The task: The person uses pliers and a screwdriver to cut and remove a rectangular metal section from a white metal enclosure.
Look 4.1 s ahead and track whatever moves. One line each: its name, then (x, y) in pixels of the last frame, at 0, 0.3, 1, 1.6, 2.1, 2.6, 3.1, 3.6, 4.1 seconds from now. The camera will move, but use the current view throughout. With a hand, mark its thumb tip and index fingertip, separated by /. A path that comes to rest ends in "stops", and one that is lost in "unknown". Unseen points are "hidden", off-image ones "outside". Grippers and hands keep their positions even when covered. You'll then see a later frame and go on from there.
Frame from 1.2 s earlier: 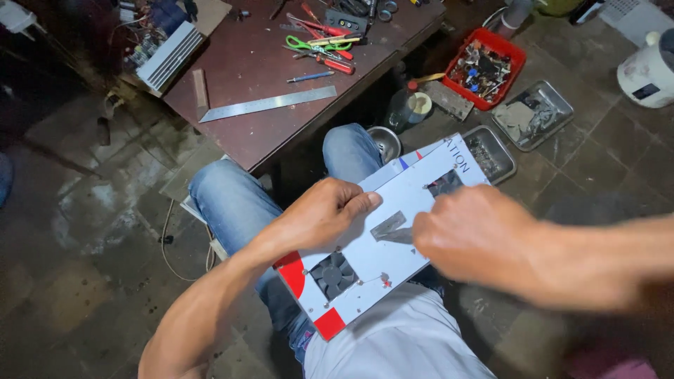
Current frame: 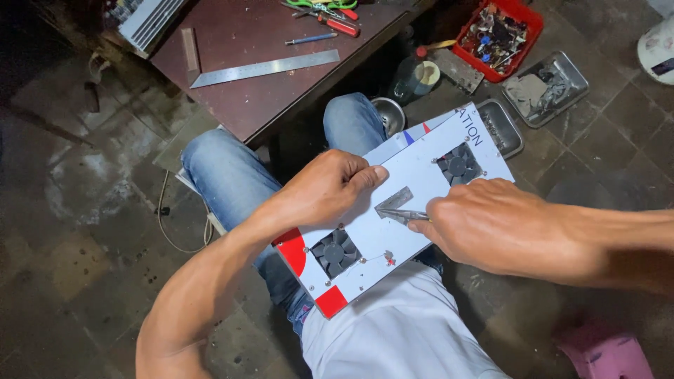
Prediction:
white metal enclosure with two fans: (390, 208) (394, 209) (414, 229) (458, 135) (386, 160) (389, 163) (395, 166) (395, 171) (398, 173)
yellow-handled pliers: (419, 217) (424, 215) (502, 272) (539, 252) (459, 222) (459, 221) (461, 214) (460, 223) (457, 222)
left hand: (386, 171)/(351, 199) (392, 173)/(354, 199) (453, 181)/(421, 202) (399, 124)/(403, 175) (361, 202)/(369, 230) (377, 201)/(384, 217) (389, 206)/(389, 188) (388, 212)/(384, 189) (392, 215)/(386, 191)
right hand: (414, 226)/(464, 238) (421, 228)/(468, 229) (493, 279)/(496, 284) (555, 241)/(544, 284) (443, 227)/(463, 275) (439, 222)/(459, 271) (441, 217)/(474, 259) (443, 227)/(469, 261) (436, 224)/(483, 250)

